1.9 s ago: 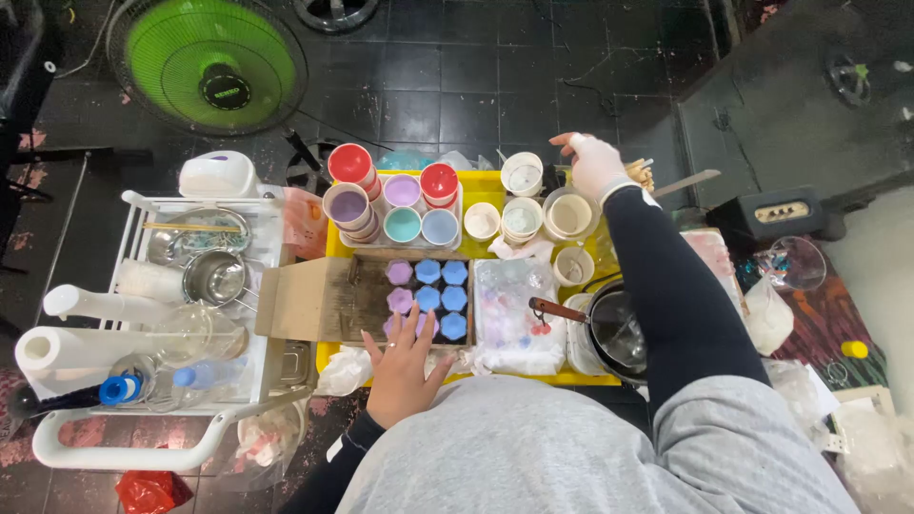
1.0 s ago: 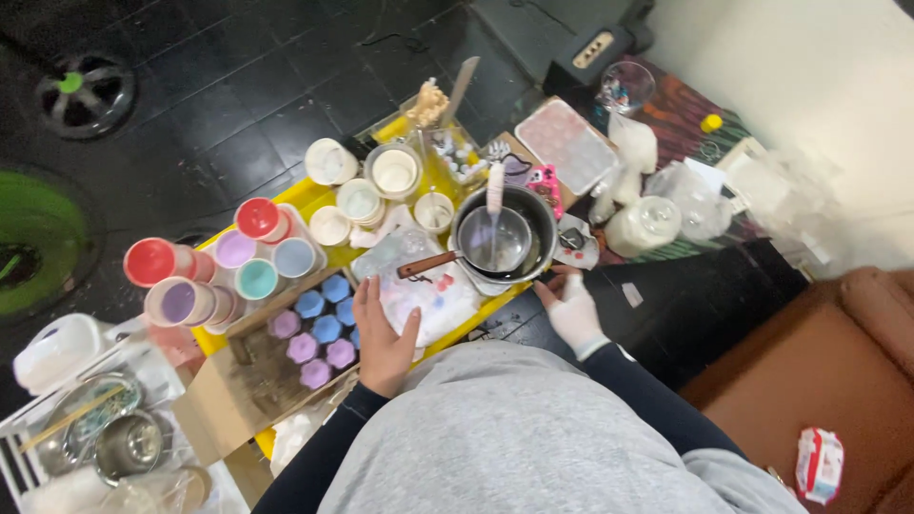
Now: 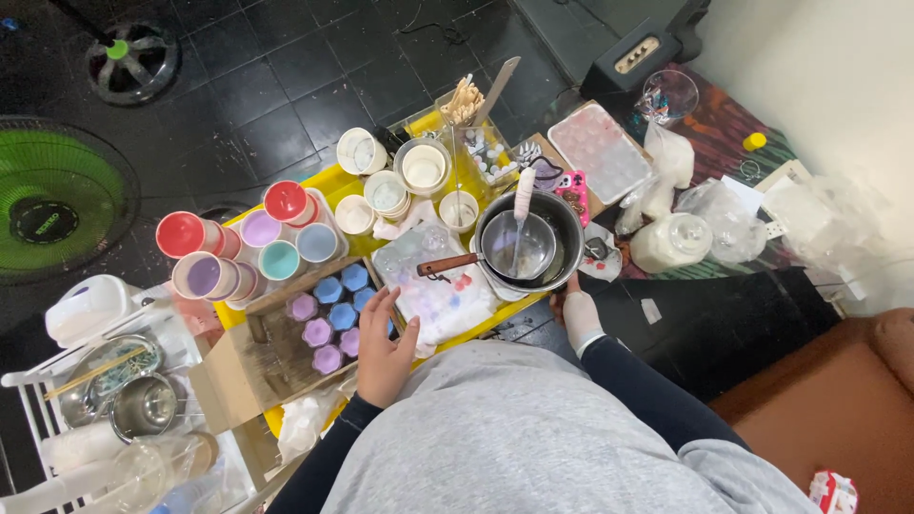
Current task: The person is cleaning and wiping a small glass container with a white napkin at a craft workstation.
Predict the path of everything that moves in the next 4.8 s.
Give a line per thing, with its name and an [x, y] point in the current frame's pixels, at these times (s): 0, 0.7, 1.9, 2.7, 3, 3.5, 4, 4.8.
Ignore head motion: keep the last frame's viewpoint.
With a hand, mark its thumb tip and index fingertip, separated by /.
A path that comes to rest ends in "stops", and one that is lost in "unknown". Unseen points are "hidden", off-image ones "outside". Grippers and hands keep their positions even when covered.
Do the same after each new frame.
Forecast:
left hand: [415, 321]/[397, 289] [415, 320]/[401, 289] [451, 273]/[439, 275] [451, 273]/[440, 271] stops
right hand: [574, 271]/[555, 302] [558, 287]/[559, 291] [551, 244]/[535, 217] [538, 224]/[526, 217] [535, 221]/[531, 219] [540, 244]/[539, 235] [546, 262]/[542, 243] [547, 222]/[538, 212]

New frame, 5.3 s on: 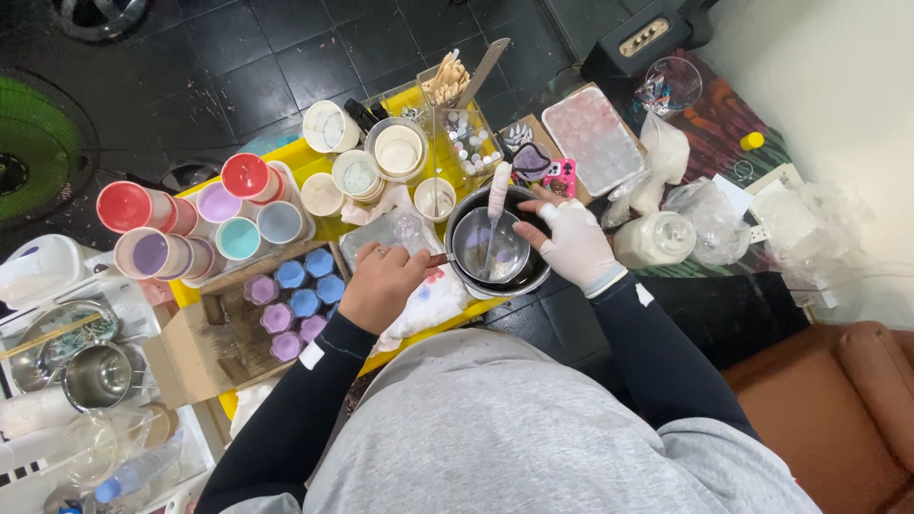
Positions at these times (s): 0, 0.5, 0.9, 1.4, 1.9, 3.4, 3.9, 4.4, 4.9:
small steel saucepan with wooden handle and white-handled stirrer: [490, 246] [491, 246] [496, 245] [499, 237] [499, 238] [376, 264] [359, 272] [345, 289] [358, 293]
left hand: [430, 274]/[424, 256] [429, 276]/[426, 259] [437, 277]/[428, 258] [434, 272]/[427, 256] [442, 271]/[439, 261] [322, 333]/[311, 315] [320, 347]/[307, 331] [300, 360]/[285, 343] [311, 356]/[298, 342]
right hand: [520, 228]/[524, 207] [518, 232]/[519, 219] [522, 220]/[525, 214] [546, 220]/[538, 214] [535, 237]/[526, 208] [447, 269]/[430, 271] [433, 265]/[418, 264] [424, 262]/[412, 264] [420, 283]/[408, 274]

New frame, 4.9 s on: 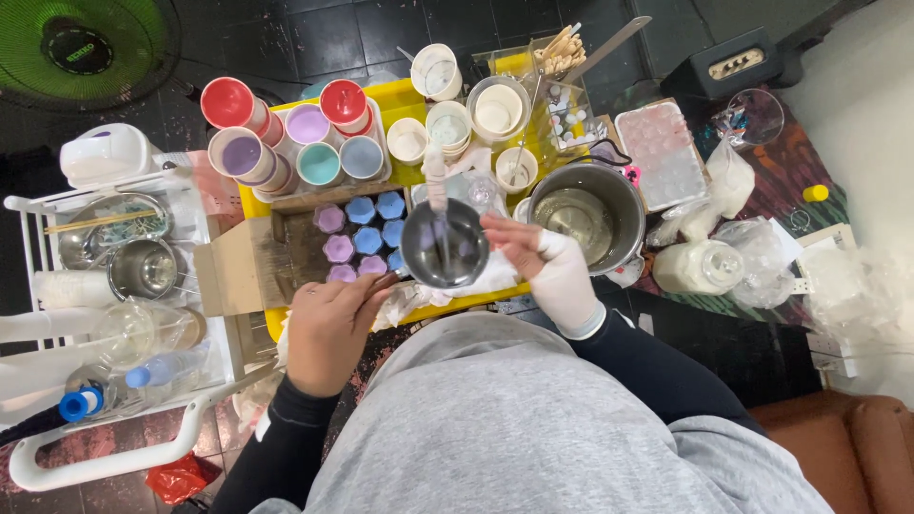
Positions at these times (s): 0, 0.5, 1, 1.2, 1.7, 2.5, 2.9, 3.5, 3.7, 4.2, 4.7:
small steel saucepan with wooden handle and white-handled stirrer: [444, 244] [452, 246] [453, 247] [448, 246] [463, 243] [463, 244] [471, 246] [475, 249] [478, 253] [478, 256] [484, 259]
left hand: [387, 293]/[377, 277] [390, 292]/[384, 274] [390, 292]/[384, 274] [387, 293]/[378, 275] [400, 286]/[396, 267] [402, 286]/[395, 268] [409, 287]/[401, 269] [412, 289]/[406, 273] [415, 293]/[410, 277] [413, 296]/[405, 279] [417, 298]/[413, 279]
right hand: [504, 248]/[490, 239] [515, 271]/[509, 246] [484, 270]/[508, 197] [494, 285]/[509, 209] [589, 260]/[591, 236] [578, 255]/[584, 248] [586, 238]/[593, 229] [586, 234]/[593, 227] [550, 259]/[559, 250] [526, 300]/[516, 286] [525, 316]/[510, 278]

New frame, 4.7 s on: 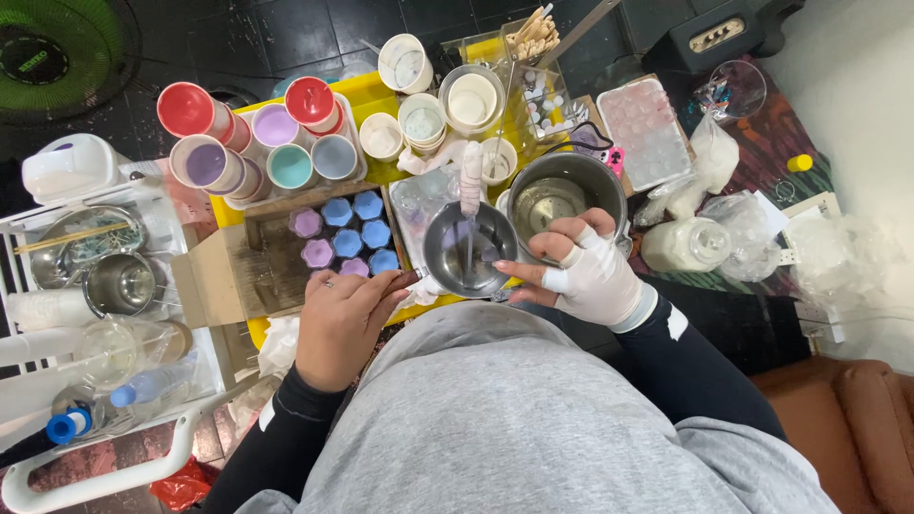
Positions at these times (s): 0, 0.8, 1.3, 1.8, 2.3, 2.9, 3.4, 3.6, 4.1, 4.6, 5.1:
right hand: [516, 303]/[498, 266] [558, 236]/[563, 216] [592, 236]/[581, 219] [580, 225]/[585, 220] [594, 237]/[594, 219] [596, 211]/[599, 210] [584, 244]/[578, 224] [577, 243]/[573, 222] [581, 233]/[584, 222] [599, 237]/[600, 225] [597, 215]/[598, 215]

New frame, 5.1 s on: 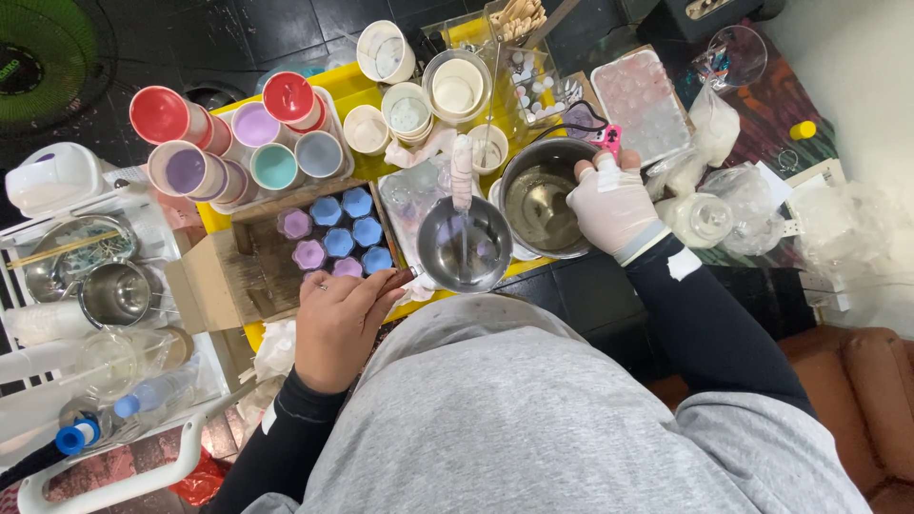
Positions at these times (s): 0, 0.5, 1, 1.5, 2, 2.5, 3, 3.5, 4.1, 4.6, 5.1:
small steel saucepan with wooden handle and white-handled stirrer: [464, 244] [463, 246] [466, 247] [464, 249] [458, 225] [445, 218] [443, 218] [449, 219] [453, 223] [457, 231] [445, 243]
left hand: [400, 291]/[393, 273] [401, 292]/[393, 272] [401, 293]/[393, 273] [399, 294]/[394, 274] [394, 281]/[383, 258] [384, 279]/[375, 259] [385, 279]/[373, 259] [387, 277]/[376, 254] [383, 278]/[373, 257] [393, 290]/[382, 267] [376, 296]/[364, 274]
right hand: [585, 204]/[587, 203] [569, 207]/[576, 198] [520, 243]/[526, 227] [517, 277]/[510, 230] [548, 248]/[561, 222] [498, 263]/[513, 222] [497, 248]/[512, 222] [501, 244]/[517, 220] [522, 217]/[522, 199] [518, 214]/[523, 205] [511, 217]/[510, 204]

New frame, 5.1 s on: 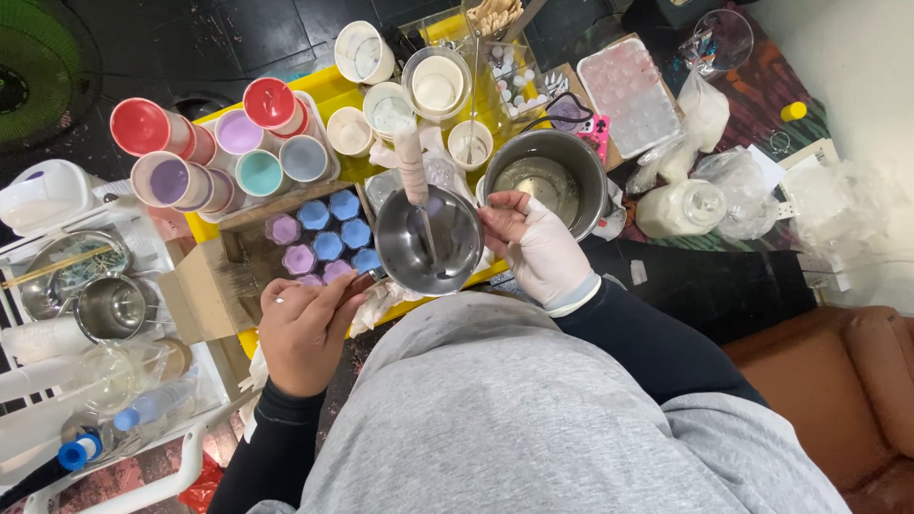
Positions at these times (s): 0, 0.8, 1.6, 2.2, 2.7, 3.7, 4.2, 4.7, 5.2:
small steel saucepan with wooden handle and white-handled stirrer: [428, 241] [436, 240] [420, 234] [363, 161] [394, 180] [404, 220] [411, 227] [444, 246] [463, 240]
left hand: [363, 297]/[349, 276] [369, 293]/[358, 271] [341, 279]/[340, 255] [258, 216]/[252, 187] [324, 242]/[310, 223] [341, 282]/[329, 265] [351, 285]/[339, 266] [376, 297]/[367, 273] [389, 282]/[384, 260]
right hand: [494, 212]/[494, 199] [485, 237]/[502, 228] [488, 255]/[469, 211] [486, 175]/[490, 154] [484, 197]/[456, 178] [492, 259]/[476, 211] [499, 277]/[488, 262] [487, 227]/[519, 166] [555, 206]/[574, 173]

